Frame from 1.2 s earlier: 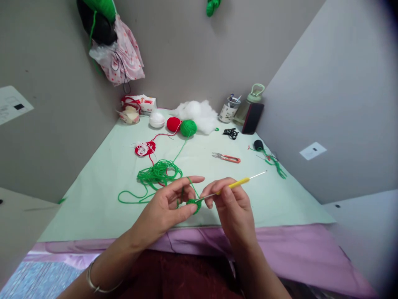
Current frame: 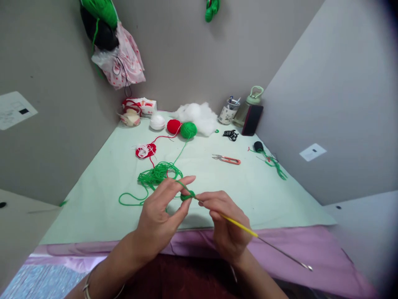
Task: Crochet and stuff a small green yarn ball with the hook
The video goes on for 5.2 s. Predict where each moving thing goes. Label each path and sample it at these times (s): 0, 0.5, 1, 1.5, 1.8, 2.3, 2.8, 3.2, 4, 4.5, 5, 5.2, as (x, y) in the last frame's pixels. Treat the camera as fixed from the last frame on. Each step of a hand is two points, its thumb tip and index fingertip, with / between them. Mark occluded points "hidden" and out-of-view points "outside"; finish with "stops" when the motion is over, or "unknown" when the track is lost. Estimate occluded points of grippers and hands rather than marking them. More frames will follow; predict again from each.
yellow-handled crochet hook: (240, 226) (235, 244) (233, 241) (240, 231) (245, 205) (240, 200) (250, 207) (231, 193) (230, 194) (258, 179) (210, 168) (207, 167)
small green crocheted piece: (187, 196) (194, 195) (196, 203) (198, 206) (191, 209) (196, 210) (188, 198) (195, 204) (199, 208) (212, 232) (183, 176) (186, 169)
left hand: (190, 198)/(198, 186) (198, 191)/(195, 171) (202, 198)/(193, 167) (201, 198)/(201, 177) (195, 204)/(199, 177) (198, 207)/(202, 179) (193, 192)/(198, 181) (200, 202)/(202, 181) (202, 204)/(201, 183) (226, 235)/(220, 215) (185, 165)/(183, 167) (189, 161)/(187, 162)
right hand: (213, 211)/(200, 209) (206, 210)/(200, 204) (204, 211)/(198, 204) (211, 210)/(203, 203) (223, 203)/(214, 203) (220, 197)/(211, 200) (221, 199)/(214, 196) (215, 192)/(206, 193) (213, 193)/(204, 195) (237, 167)/(230, 165) (217, 161)/(215, 156) (195, 169)/(188, 157)

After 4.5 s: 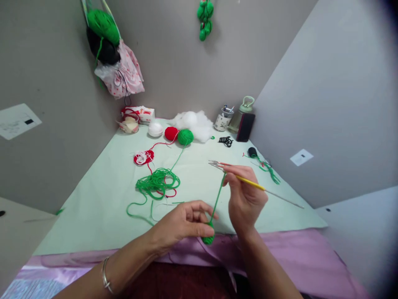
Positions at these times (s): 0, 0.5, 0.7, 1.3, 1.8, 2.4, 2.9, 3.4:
yellow-handled crochet hook: (250, 183) (206, 174) (204, 173) (196, 170) stops
small green crocheted piece: (208, 235) (181, 182) (184, 175) (204, 144) (198, 152) (197, 153) (188, 155) (190, 159)
left hand: (221, 237)/(215, 219) (182, 171)/(180, 173) (186, 167)/(183, 168) (192, 181)/(202, 184) (197, 145)/(198, 142) (195, 149)/(202, 149) (185, 153)/(186, 151) (194, 125)/(194, 128)
right hand: (230, 172)/(224, 170) (212, 167)/(211, 161) (191, 174)/(185, 163) (202, 140)/(204, 136) (197, 148)/(194, 145) (203, 140)/(198, 146) (192, 158)/(192, 167) (201, 119)/(200, 110)

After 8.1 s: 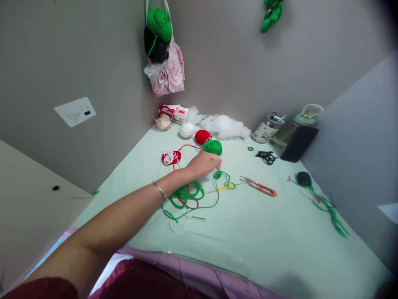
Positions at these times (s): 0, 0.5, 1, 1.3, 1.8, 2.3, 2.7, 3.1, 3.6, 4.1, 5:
small tuft of white stuffing: hidden (213, 173) hidden hidden hidden (207, 165) (220, 185) (215, 175) (215, 185) (215, 185) (217, 182)
left hand: (220, 161)/(217, 169) (215, 179)/(217, 175) (210, 173)/(222, 173) (206, 173)/(216, 175) (203, 180)/(217, 181) (206, 149)/(217, 151) (218, 183)/(224, 173) (217, 174)/(215, 163) (215, 179)/(217, 171) (212, 180)/(214, 175) (215, 178)/(214, 170)

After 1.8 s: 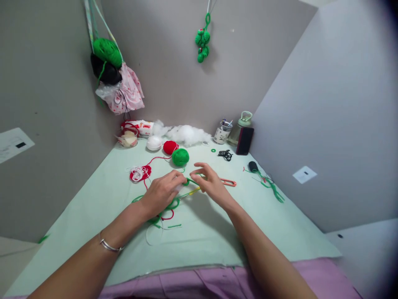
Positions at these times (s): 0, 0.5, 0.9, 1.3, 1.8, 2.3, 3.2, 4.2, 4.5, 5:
small tuft of white stuffing: hidden (174, 174) (188, 190) (181, 181) (185, 190) (185, 190) (184, 187) (172, 179) (173, 180) (179, 185)
left hand: (174, 189)/(186, 186) (169, 160)/(182, 160) (185, 188)/(190, 178) (182, 180)/(181, 170) (183, 185)/(184, 178) (181, 187)/(183, 181) (182, 184)/(181, 177) (188, 178)/(178, 181) (186, 178)/(179, 179) (186, 185)/(181, 184)
right hand: (192, 174)/(193, 177) (182, 188)/(193, 194) (189, 179)/(196, 188) (191, 178)/(195, 187) (190, 186)/(186, 190) (191, 187)/(188, 191) (187, 181)/(191, 186) (186, 177)/(193, 187) (187, 182)/(190, 190) (187, 179)/(188, 186)

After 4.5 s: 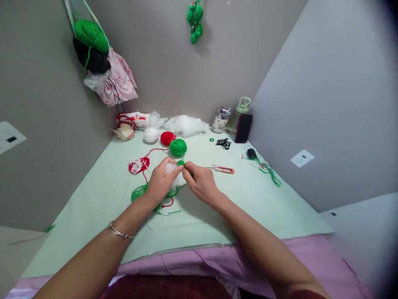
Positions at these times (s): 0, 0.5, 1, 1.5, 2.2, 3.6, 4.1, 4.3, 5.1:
small green crocheted piece: (181, 164) (182, 167) (184, 168) (186, 170) (185, 168) hidden (187, 165) stops
small tuft of white stuffing: (170, 169) (177, 174) (175, 170) (173, 166) (179, 177) (174, 172) (178, 176) (181, 180) (183, 182)
left hand: (183, 166)/(177, 168) (184, 173)/(179, 172) (184, 160)/(189, 167) (177, 164)/(175, 158) (183, 174)/(181, 171) (176, 170)/(172, 166) (180, 162)/(181, 166) (185, 170)/(181, 165) (186, 169)/(180, 166)
right hand: (185, 170)/(188, 178) (184, 168)/(186, 175) (181, 180)/(185, 185) (187, 168)/(192, 175) (186, 170)/(185, 174) (178, 168)/(182, 177) (186, 169)/(193, 175) stops

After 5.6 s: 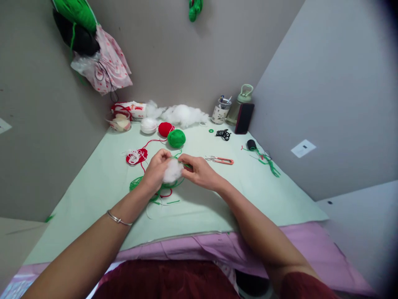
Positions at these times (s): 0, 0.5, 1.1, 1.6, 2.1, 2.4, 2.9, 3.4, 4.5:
small tuft of white stuffing: (173, 171) (178, 173) (176, 172) (180, 166) (174, 168) (180, 169) (176, 172) (174, 168) (182, 169)
left hand: (177, 161)/(170, 158) (186, 163)/(177, 158) (181, 160)/(172, 159) (181, 155)/(176, 160) (176, 163)/(168, 157) (183, 161)/(175, 157) (182, 160)/(172, 158) (182, 157)/(173, 158) (183, 161)/(177, 158)
right hand: (184, 171)/(180, 170) (180, 160)/(186, 166) (184, 165)/(183, 168) (185, 164)/(186, 164) (177, 165)/(178, 169) (179, 157)/(185, 164) (182, 163)/(182, 167) (181, 163)/(184, 163) (182, 159)/(188, 163)

